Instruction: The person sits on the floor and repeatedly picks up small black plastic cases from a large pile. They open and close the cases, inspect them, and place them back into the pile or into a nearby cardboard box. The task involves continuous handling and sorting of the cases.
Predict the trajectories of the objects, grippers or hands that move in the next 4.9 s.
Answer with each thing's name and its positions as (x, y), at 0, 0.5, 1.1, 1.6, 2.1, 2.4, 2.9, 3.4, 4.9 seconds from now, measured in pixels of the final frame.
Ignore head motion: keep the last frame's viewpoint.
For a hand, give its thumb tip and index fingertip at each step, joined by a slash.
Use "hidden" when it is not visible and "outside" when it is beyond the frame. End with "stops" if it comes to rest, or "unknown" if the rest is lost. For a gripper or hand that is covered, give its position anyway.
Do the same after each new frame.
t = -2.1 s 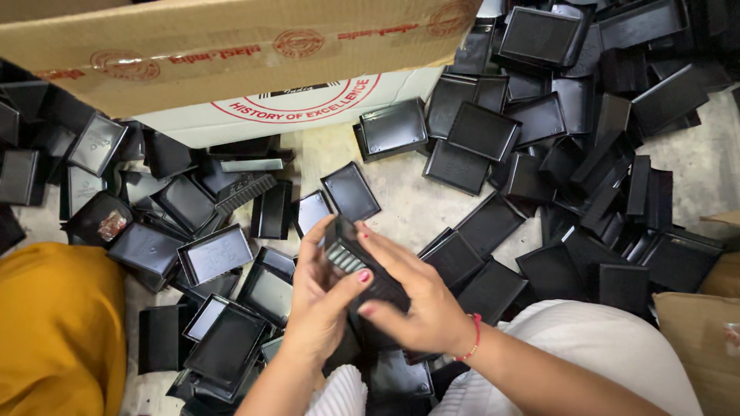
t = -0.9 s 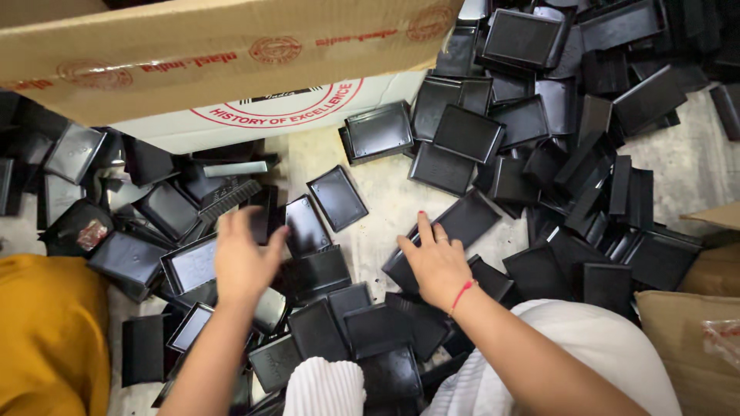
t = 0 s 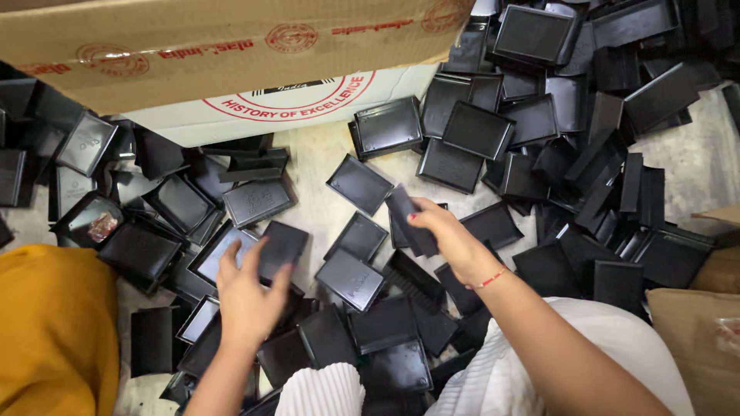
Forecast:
black plastic case half: (410, 221) (396, 215) (355, 253) (353, 264) (350, 301) (361, 262) (349, 266) (351, 279) hidden
black plastic case half: (350, 280) (351, 296) (344, 265) (344, 275) (342, 308) (342, 272) (332, 277) (334, 290) hidden
left hand: (295, 262)/(270, 229) (326, 323)/(358, 264) (351, 268)/(349, 235) (334, 270)/(333, 242) (306, 255)/(325, 268) (359, 263)/(336, 228) (364, 295)/(332, 235) (364, 302)/(335, 241) (246, 118)/(175, 60)
right hand: (410, 213)/(394, 199) (429, 198)/(389, 200) (383, 273)/(363, 242) (364, 300)/(358, 247) (359, 308)/(335, 280) (376, 289)/(360, 247) (375, 300)/(351, 260) (379, 304)/(358, 266) (396, 229)/(406, 180)

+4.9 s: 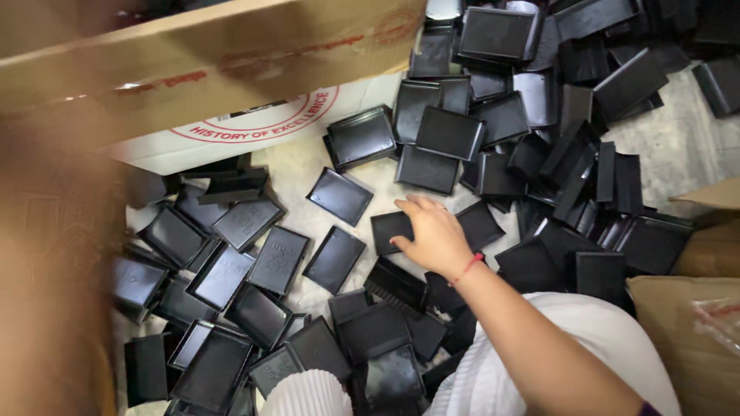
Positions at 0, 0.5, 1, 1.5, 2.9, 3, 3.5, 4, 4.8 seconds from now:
embossed black plastic case half: (279, 260) (290, 258) (294, 256) (310, 272) hidden hidden hidden hidden hidden
black plastic case half: (395, 232) (395, 238) (388, 234) (323, 275) hidden hidden hidden hidden hidden
black plastic case half: (427, 171) (427, 171) (427, 171) (427, 171) (427, 171) (427, 171) (396, 210) (373, 223) (339, 253)
black plastic case half: (334, 259) (334, 259) (334, 259) (334, 259) (334, 259) (334, 259) (334, 259) (302, 268) (282, 279)
left hand: (205, 145)/(124, 97) (311, 275)/(268, 211) (315, 295)/(279, 230) (338, 299)/(311, 242) (202, 131)/(141, 77) (269, 173)/(243, 129) (354, 262)/(333, 208) (333, 271)/(324, 245) (360, 285)/(316, 233)
right hand: (379, 237)/(385, 187) (394, 240)/(394, 207) (383, 249)/(377, 186) (355, 295)/(331, 257) (402, 178)/(414, 136) (396, 187)/(413, 128) (384, 234)/(391, 163) (369, 232)/(361, 198) (371, 275)/(351, 238)

